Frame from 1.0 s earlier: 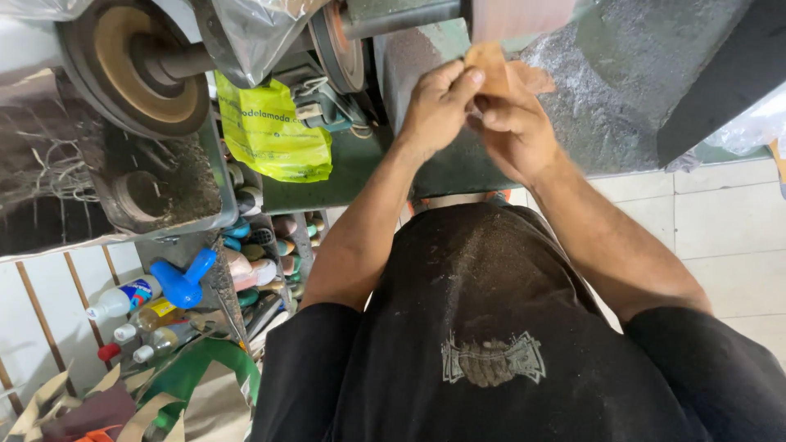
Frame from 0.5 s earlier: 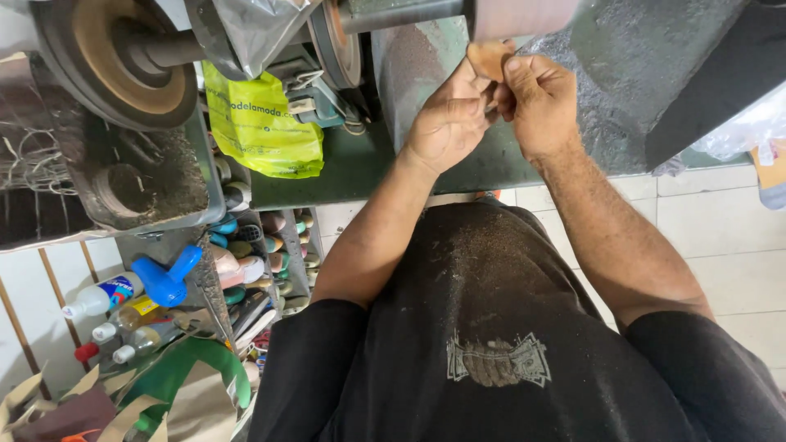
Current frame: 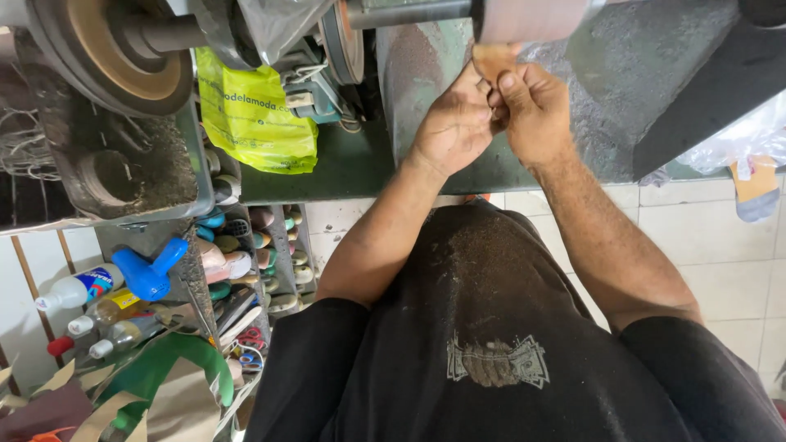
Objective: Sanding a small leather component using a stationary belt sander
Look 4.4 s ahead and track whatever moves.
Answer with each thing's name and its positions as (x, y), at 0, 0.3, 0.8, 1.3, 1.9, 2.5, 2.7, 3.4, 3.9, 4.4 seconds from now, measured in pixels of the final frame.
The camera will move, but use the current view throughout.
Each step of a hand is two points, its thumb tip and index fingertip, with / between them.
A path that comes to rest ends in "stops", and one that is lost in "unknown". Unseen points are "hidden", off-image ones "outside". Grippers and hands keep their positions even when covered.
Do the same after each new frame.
small tan leather piece: (494, 60) (488, 53) (488, 58) (481, 116) (495, 129) (501, 66) (497, 51) (479, 53) (485, 67) (485, 46)
left hand: (489, 115)/(513, 49) (490, 103)/(507, 47) (488, 109)/(509, 47) (464, 123)/(458, 119) (475, 121)/(482, 120) (499, 115)/(493, 44) (500, 106)/(517, 46) (475, 106)/(492, 51) (480, 90)/(479, 82) (483, 44)/(478, 38)
right hand: (504, 70)/(498, 97) (498, 63)/(494, 88) (494, 70)/(488, 92) (503, 113)/(506, 107) (505, 127)/(506, 136) (525, 71)/(520, 86) (519, 48)/(512, 57) (487, 59)/(482, 73) (495, 102)/(477, 80) (502, 80)/(477, 49)

